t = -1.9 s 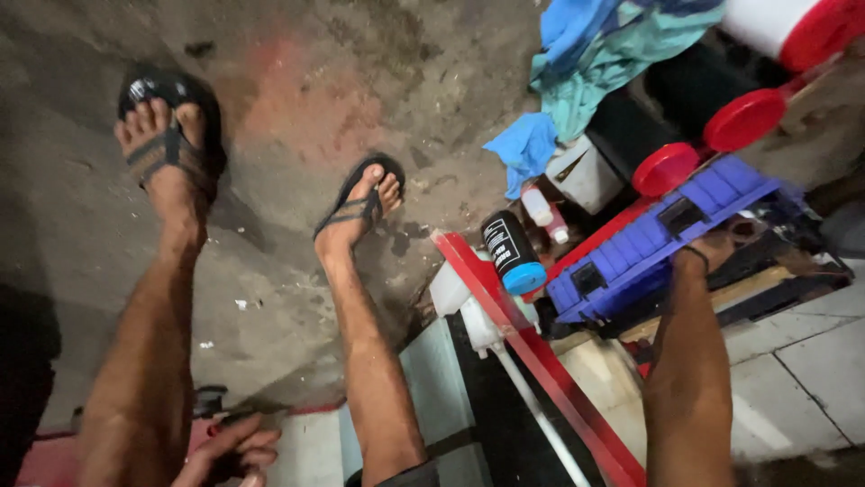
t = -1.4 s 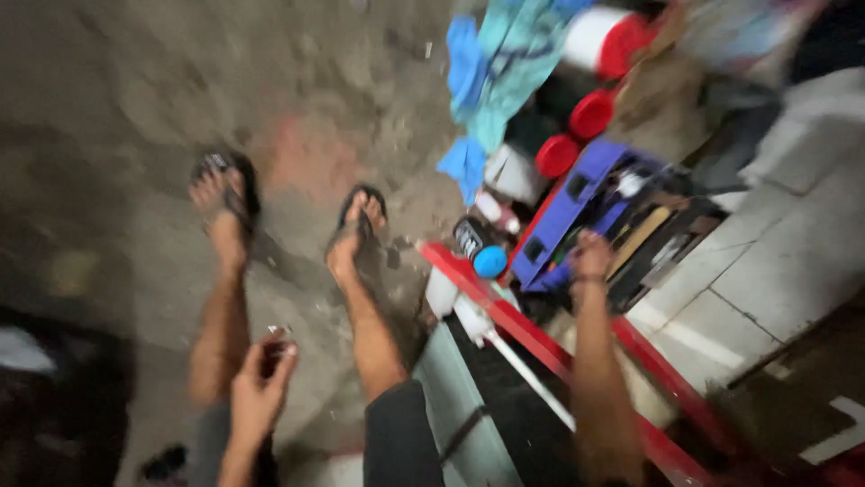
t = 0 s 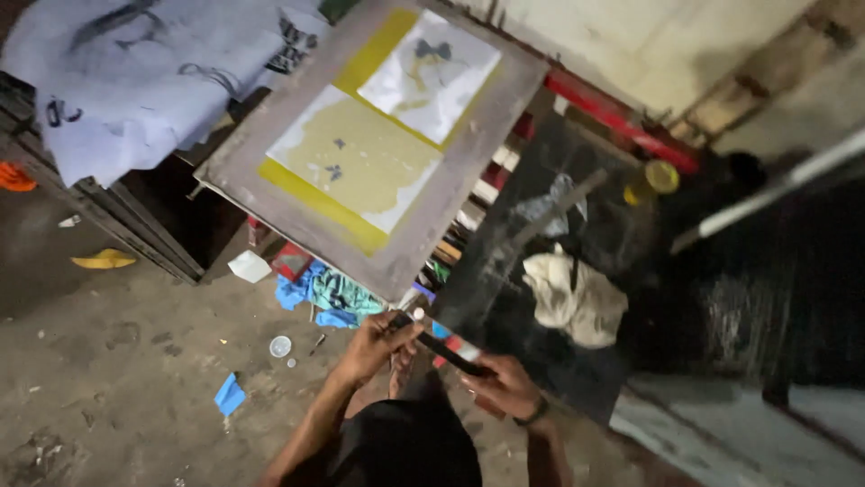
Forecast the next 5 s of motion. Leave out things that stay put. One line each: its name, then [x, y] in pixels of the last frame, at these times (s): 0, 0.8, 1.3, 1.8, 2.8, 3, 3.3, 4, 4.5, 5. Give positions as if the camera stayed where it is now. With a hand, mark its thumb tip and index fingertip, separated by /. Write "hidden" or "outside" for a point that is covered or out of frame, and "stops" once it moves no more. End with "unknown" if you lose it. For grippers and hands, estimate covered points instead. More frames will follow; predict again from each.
flat black scraper strip: [443, 350] [361, 238] [358, 185] [372, 168] [371, 164] [386, 154] [409, 163] [427, 173] [448, 192] [423, 194]
left hand: [421, 326]/[411, 346] [347, 201]/[344, 209] [315, 188]/[332, 180] [323, 190]/[332, 175] [330, 175]/[334, 156] [311, 169]/[320, 151] [315, 168]/[320, 151] [318, 168]/[320, 151] [314, 152]/[315, 140] [312, 155]/[313, 144]
right hand: [466, 379]/[465, 377] [367, 227]/[372, 227] [362, 185]/[364, 182] [374, 167]/[379, 167] [375, 168]/[375, 159] [385, 157]/[388, 159] [413, 166]/[415, 160] [430, 171]/[431, 172] [453, 190]/[455, 193] [429, 187]/[434, 193]

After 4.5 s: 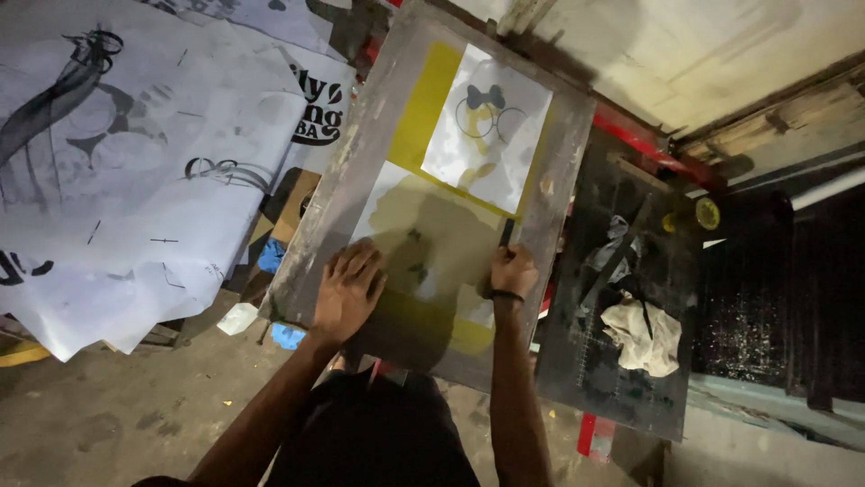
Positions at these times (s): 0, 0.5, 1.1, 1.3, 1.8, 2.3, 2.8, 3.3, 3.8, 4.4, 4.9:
flat black scraper strip: [501, 252] [484, 264] [431, 270] [450, 275] [443, 265] [476, 271] [433, 244] [448, 280] [435, 247] [450, 293] [468, 305]
right hand: [506, 249]/[510, 252] [489, 256]/[495, 260] [432, 275]/[438, 272] [451, 277]/[454, 278] [444, 266]/[448, 267] [476, 269]/[482, 269] [436, 247]/[431, 242] [452, 281]/[449, 286] [436, 250]/[431, 247] [454, 301]/[446, 287] [465, 309]/[456, 304]

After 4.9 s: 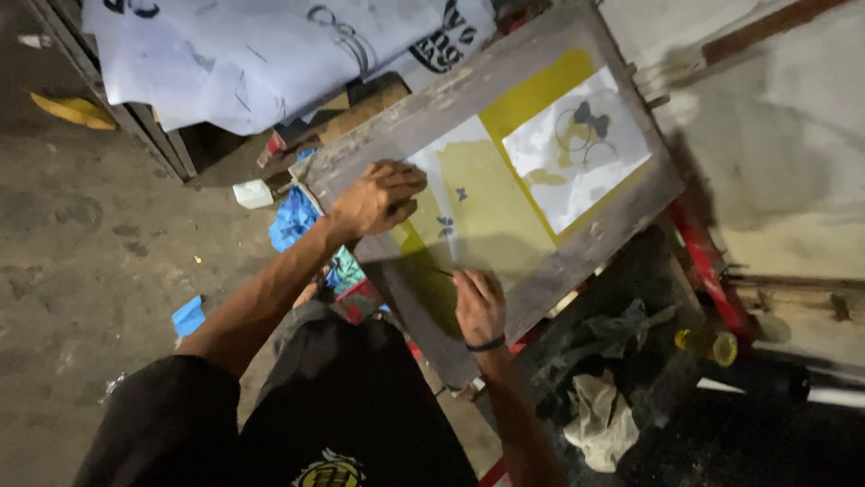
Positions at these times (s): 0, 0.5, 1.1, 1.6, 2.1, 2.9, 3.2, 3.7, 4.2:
flat black scraper strip: [465, 277] [468, 253] [468, 220] [476, 187] [486, 155] [517, 192] [492, 226] [472, 218] [443, 231]
left hand: [423, 203]/[424, 190] [443, 279]/[439, 269] [444, 282]/[439, 265] [442, 282]/[441, 265] [439, 284]/[441, 266] [443, 289]/[439, 267] [456, 222]/[455, 221] [467, 166]/[461, 169] [470, 167]/[462, 172]
right hand: [460, 280]/[455, 270] [470, 253]/[472, 248] [470, 219]/[471, 219] [478, 186]/[477, 184] [487, 155]/[489, 156] [518, 193]/[522, 190] [489, 228]/[495, 222] [468, 223]/[469, 219] [440, 236]/[442, 244]

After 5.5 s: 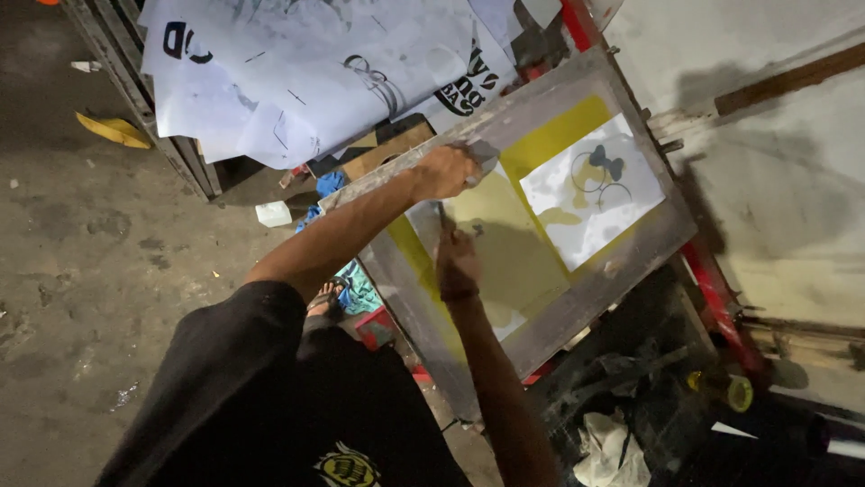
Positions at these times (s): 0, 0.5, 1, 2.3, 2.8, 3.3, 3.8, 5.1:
flat black scraper strip: [446, 235] [440, 252] [493, 254] [491, 270] [488, 291] [484, 303] [486, 327] [523, 307]
left hand: [475, 187]/[474, 183] [469, 186]/[477, 177] [456, 226]/[460, 205] [437, 239]/[440, 224] [437, 239]/[439, 225] [438, 240]/[438, 225] [438, 240]/[439, 226] [436, 235]/[437, 218]
right hand: [448, 239]/[451, 234] [433, 251]/[435, 248] [492, 253]/[491, 250] [488, 267]/[483, 260] [484, 285]/[478, 281] [481, 303]/[473, 295] [483, 326]/[478, 317] [523, 300]/[528, 301]

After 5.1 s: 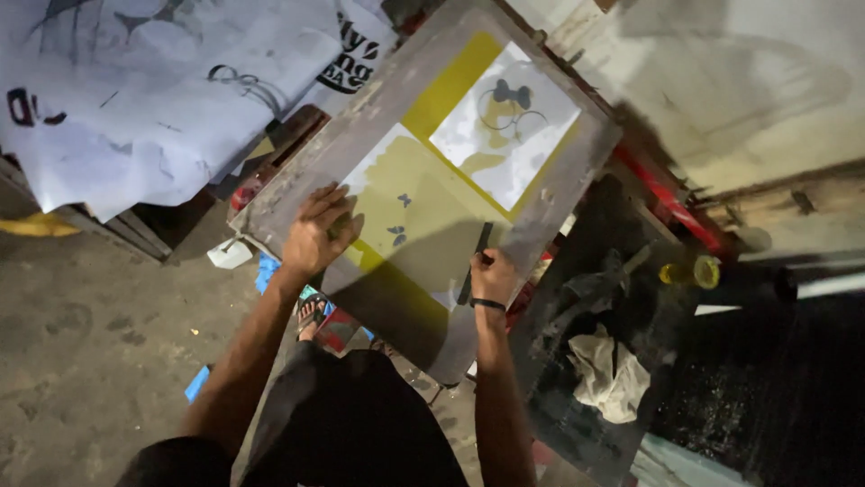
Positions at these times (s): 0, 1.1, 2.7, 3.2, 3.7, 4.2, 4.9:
flat black scraper strip: [476, 262] [556, 348] hidden hidden [541, 329] stops
crumpled white rag: [608, 375] [608, 375] [573, 376] [510, 226] [437, 150] [484, 201] [462, 304]
left hand: [358, 220]/[353, 204] [408, 259]/[405, 233] [592, 365]/[586, 364] [452, 221]/[460, 223] [396, 159]/[401, 130] [393, 164]/[396, 134] [391, 162]/[393, 134]
right hand: [479, 256]/[484, 255] [564, 348]/[567, 348] [580, 377]/[593, 373] [503, 206]/[525, 214] [402, 159]/[414, 131] [454, 207]/[472, 187] [443, 314]/[457, 285]

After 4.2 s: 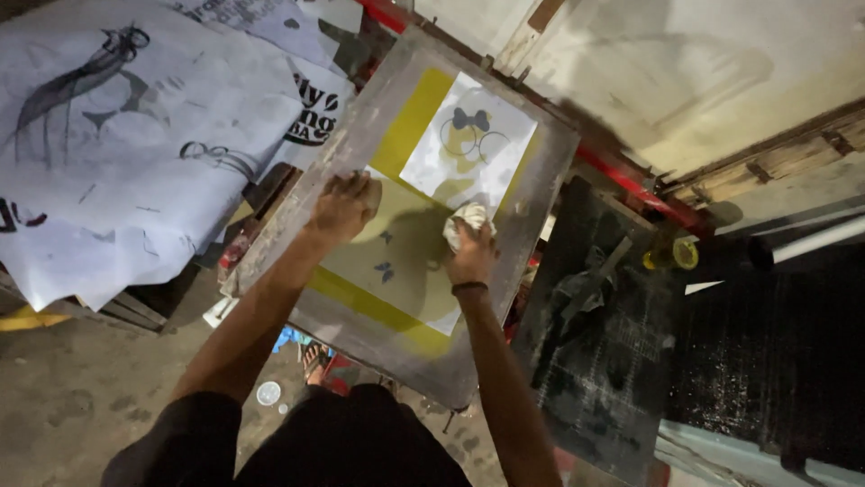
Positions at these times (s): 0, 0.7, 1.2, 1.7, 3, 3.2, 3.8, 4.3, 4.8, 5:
crumpled white rag: [469, 227] [466, 331] [349, 233] [355, 283] [560, 378] [554, 384] hidden hidden hidden hidden
paper with bow and glasses design: [469, 145] [469, 145] [469, 145] [469, 145] [469, 145] [468, 147] [465, 154] [458, 165] stops
left hand: [376, 209]/[373, 180] [373, 207]/[370, 181] [342, 207]/[344, 196] [347, 227]/[355, 196] [387, 204]/[377, 178] [413, 184]/[395, 169] [413, 179]/[401, 188] [412, 180]/[405, 191] [409, 173]/[405, 184] [409, 172]/[406, 183]
right hand: [441, 241]/[455, 219] [449, 346]/[457, 315] [332, 255]/[341, 215] [350, 305]/[336, 282] [553, 371]/[571, 355] [550, 362]/[575, 349] [485, 163]/[495, 148] [486, 114]/[488, 96] [490, 110]/[493, 95] [492, 106]/[497, 93]

